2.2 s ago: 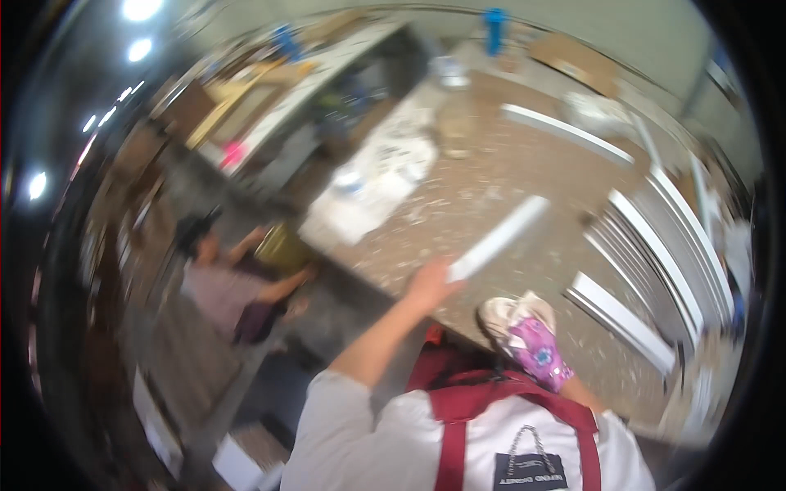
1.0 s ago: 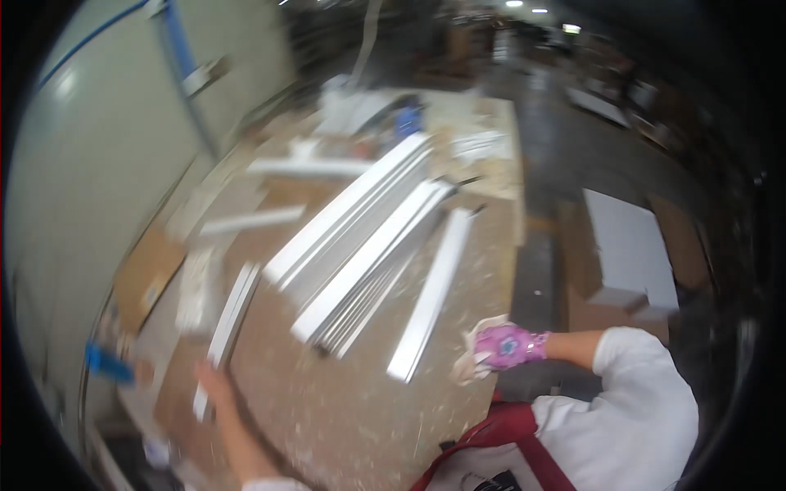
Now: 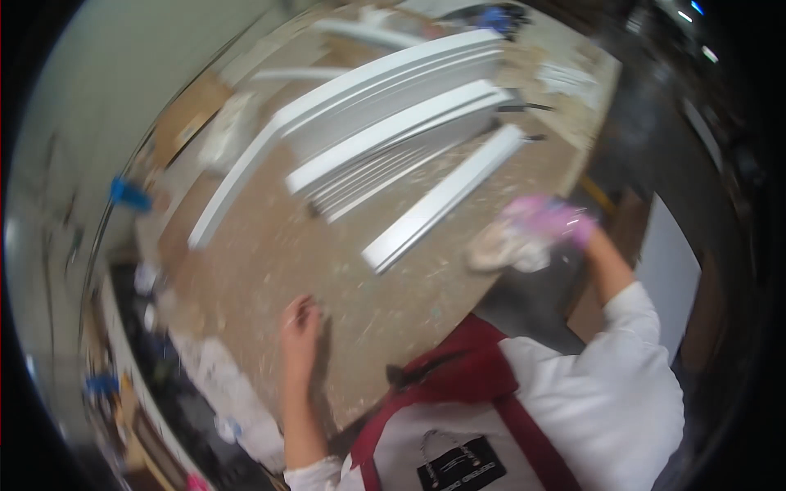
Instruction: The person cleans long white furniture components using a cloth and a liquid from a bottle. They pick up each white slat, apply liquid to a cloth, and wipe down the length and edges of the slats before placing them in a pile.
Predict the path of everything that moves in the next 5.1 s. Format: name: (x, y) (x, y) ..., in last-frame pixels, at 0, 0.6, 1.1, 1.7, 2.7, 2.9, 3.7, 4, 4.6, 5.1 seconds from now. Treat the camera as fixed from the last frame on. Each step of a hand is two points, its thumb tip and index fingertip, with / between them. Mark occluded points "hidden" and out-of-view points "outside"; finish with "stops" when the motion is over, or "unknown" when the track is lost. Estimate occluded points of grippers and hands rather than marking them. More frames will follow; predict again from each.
long white slat: (445, 196) (444, 190) (443, 188) (368, 332) (309, 353) (311, 356) (306, 362) (308, 373) (315, 360) (308, 347)
stained off-white cloth: (506, 245) (548, 180) (554, 183) (513, 298) (287, 236) (314, 330) (325, 400) (324, 398) (307, 317) (317, 393)
left hand: (314, 309)/(307, 297) (402, 242)/(386, 218) (413, 234)/(388, 220) (376, 406)/(352, 400) (354, 421)/(333, 421) (357, 422)/(335, 422) (358, 422)/(334, 427) (361, 421)/(320, 433) (363, 427)/(332, 433) (362, 425)/(322, 436)
right hand: (514, 236)/(505, 226) (479, 202)/(464, 189) (474, 221)/(455, 207) (502, 285)/(470, 276) (288, 252)/(287, 247) (319, 340)/(314, 333) (346, 427)/(336, 428) (338, 411)/(336, 407) (297, 290)/(298, 282) (328, 409)/(324, 407)

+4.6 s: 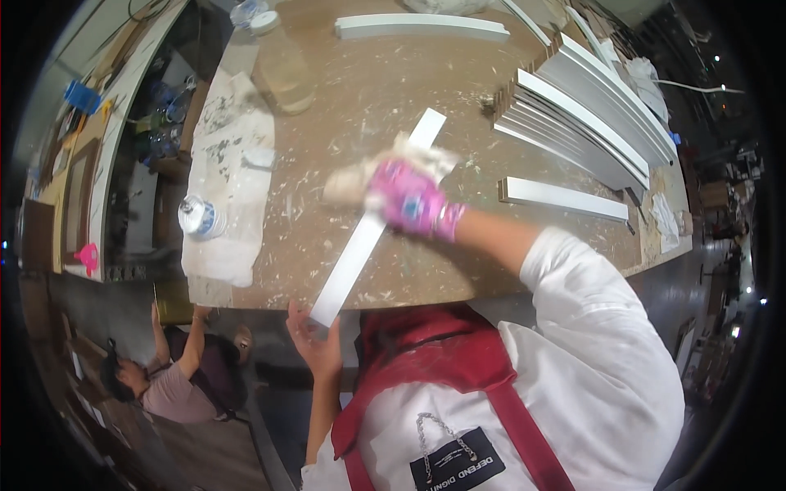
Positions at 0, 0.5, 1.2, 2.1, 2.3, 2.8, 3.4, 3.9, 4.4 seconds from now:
long white slat: (377, 216) (389, 199) (381, 225) (393, 216) (385, 219) (395, 212) (378, 232) (237, 357) (234, 340)
stained off-white cloth: (391, 174) (345, 249) (351, 196) (441, 97) (394, 174) (421, 110) (434, 104) (444, 111) (451, 100)
left hand: (336, 321)/(300, 305) (339, 318)/(288, 299) (342, 319)/(367, 326) (360, 328)/(367, 334) (358, 331)/(366, 335) (359, 330)/(368, 332) (328, 347)/(331, 331) (302, 429)/(291, 419) (276, 374)/(274, 369)
right hand: (412, 144)/(415, 139) (341, 276)/(338, 271) (371, 226)/(368, 218) (401, 153)/(399, 148) (387, 175)/(388, 160) (404, 133)/(404, 123) (440, 123)/(438, 117) (454, 122)/(448, 108) (458, 114)/(452, 99)

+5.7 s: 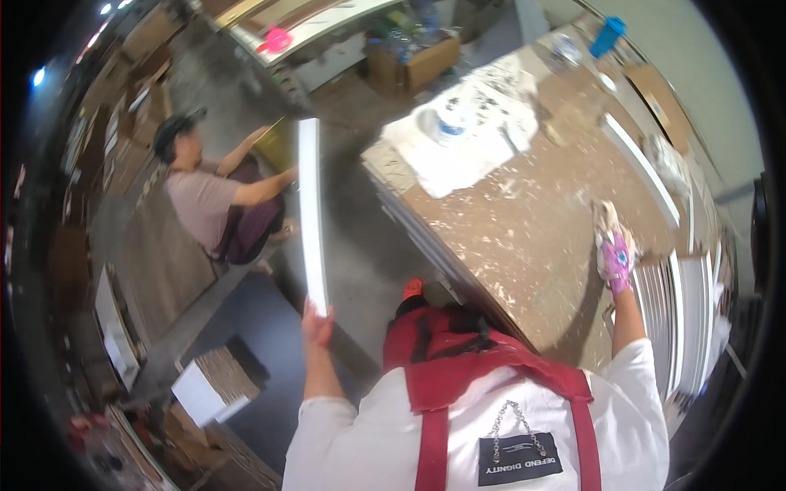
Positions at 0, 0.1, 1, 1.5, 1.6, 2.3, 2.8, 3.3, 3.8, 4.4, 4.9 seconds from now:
long white slat: (311, 216) (327, 209) (537, 258) (607, 254) stops
stained off-white cloth: (608, 233) (607, 234) (617, 284) (592, 309) (603, 319) (610, 300) (590, 322) (592, 296) (613, 263) (628, 276) (612, 279)
clear plastic bottle with white cap: (574, 114) (574, 114) (574, 114) (574, 114) (574, 114) (574, 114) (574, 114) (574, 114) (574, 114) (600, 220) (602, 206)
left hand: (308, 305)/(308, 295) (308, 305)/(310, 293) (434, 255)/(425, 236) (570, 303)/(568, 290) (594, 317)/(591, 305) (590, 276)/(593, 258) (624, 278)/(618, 306) (584, 250)/(581, 260) (561, 131)/(546, 98) (579, 208)/(620, 208) (600, 189)/(632, 208)
right hand: (604, 243)/(610, 229) (603, 245)/(609, 232) (634, 297)/(630, 287) (633, 338)/(631, 322) (647, 346)/(652, 316) (640, 324)/(637, 301) (621, 331)/(608, 302) (612, 307)/(603, 287) (629, 271)/(617, 254) (646, 280)/(638, 266) (632, 281)/(620, 263)

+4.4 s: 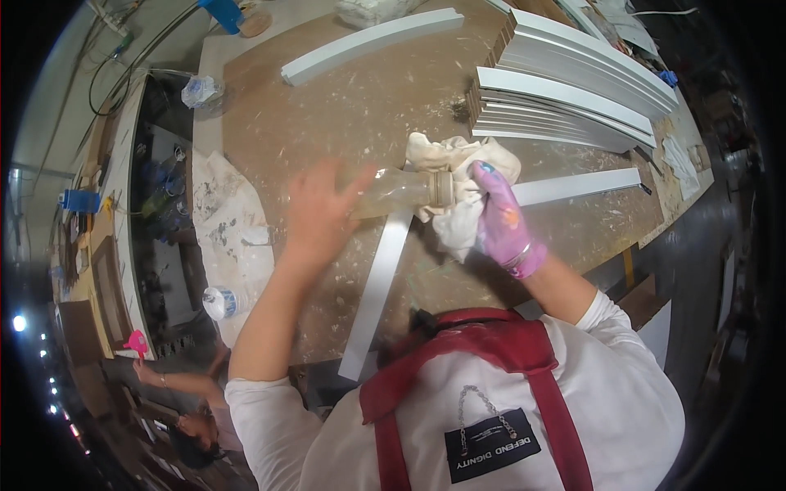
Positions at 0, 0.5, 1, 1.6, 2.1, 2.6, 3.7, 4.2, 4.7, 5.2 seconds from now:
long white slat: (384, 268) (384, 268) (384, 268) (384, 268) (384, 268) (365, 307) (371, 287) (376, 274) stops
stained off-white cloth: (459, 187) (448, 212) (451, 221) (499, 178) (478, 175) (355, 283) (406, 150) (398, 141) (401, 140) (390, 250)
clear plastic bottle with white cap: (368, 193) (344, 209) (330, 215) (262, 115) (278, 131) stops
left hand: (344, 210)/(363, 160) (314, 211)/(356, 169) (318, 224)/(352, 184) (294, 115)/(258, 116) (338, 353)/(304, 338) (371, 352)/(349, 348) (368, 362)/(347, 358) (369, 361)/(351, 358) (370, 363)/(350, 358) (354, 362)/(361, 357)
right hand: (481, 162)/(459, 154) (468, 186)/(440, 182) (480, 184)/(442, 185) (544, 176)/(518, 155) (505, 167)/(486, 155) (355, 314)/(340, 306) (399, 190)/(395, 181) (399, 158)/(396, 150) (403, 153)/(399, 147) (389, 252)/(389, 246)

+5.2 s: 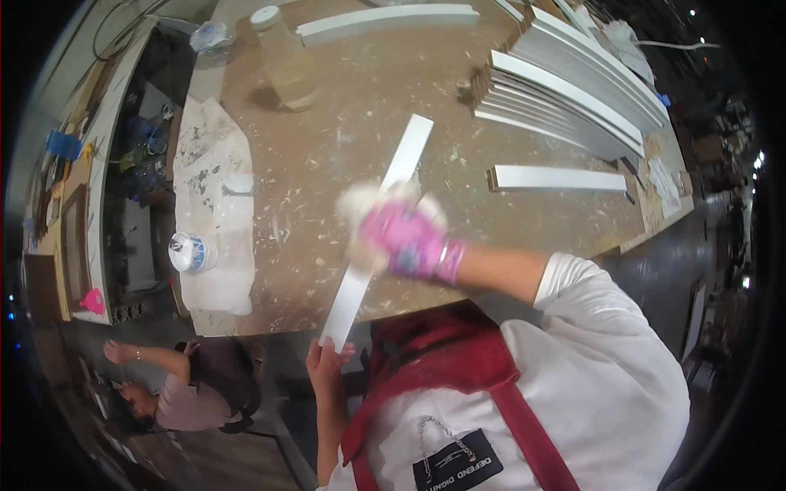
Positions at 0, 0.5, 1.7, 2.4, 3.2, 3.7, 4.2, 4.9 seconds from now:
long white slat: (375, 233) (377, 232) (389, 226) (388, 217) (359, 236) (363, 235) (355, 230) (343, 239)
stained off-white cloth: (381, 218) (386, 212) (367, 300) (359, 324) (382, 117) (376, 173) (328, 333) (334, 201)
left hand: (326, 339)/(333, 336) (329, 339)/(337, 338) (340, 330)/(353, 325) (335, 334)/(345, 328) (336, 342)/(339, 341) (320, 334)/(338, 329) (343, 347)/(336, 337) (328, 342)/(329, 338)
right hand: (380, 219)/(380, 215) (419, 176)/(411, 174) (381, 298)/(371, 288) (371, 303)/(365, 294) (391, 144)/(383, 133) (382, 198)/(377, 193) (329, 329)/(325, 325) (343, 219)/(336, 216)

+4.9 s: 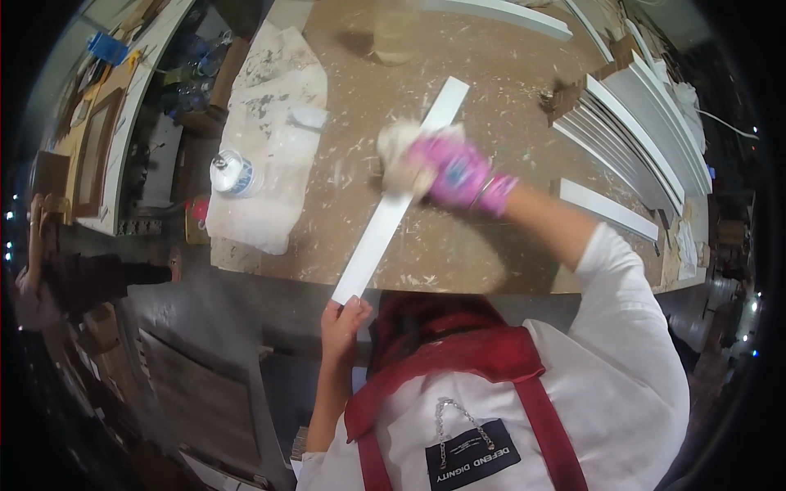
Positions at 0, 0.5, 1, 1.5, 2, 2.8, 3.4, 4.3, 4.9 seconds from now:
long white slat: (395, 199) (400, 201) (425, 198) (407, 213) (400, 231) (434, 212) (486, 240) (464, 173) (508, 37)
stained off-white cloth: (411, 156) (427, 157) (378, 281) (476, 101) (410, 209) (538, 198) (451, 154) (510, 247) (537, 252)
left hand: (354, 300)/(356, 296) (333, 309)/(330, 292) (360, 313)/(335, 292) (352, 309)/(333, 289) (370, 303)/(320, 279) (404, 248)/(397, 222) (449, 274)/(452, 272) (433, 218)/(442, 220) (489, 46)/(479, 38)
right hand: (416, 177)/(409, 172) (424, 188)/(426, 182) (377, 286)/(377, 272) (481, 104)/(476, 94) (400, 249)/(394, 238) (547, 180)/(540, 176) (450, 168)/(444, 166) (525, 271)/(513, 259) (544, 278)/(544, 260)

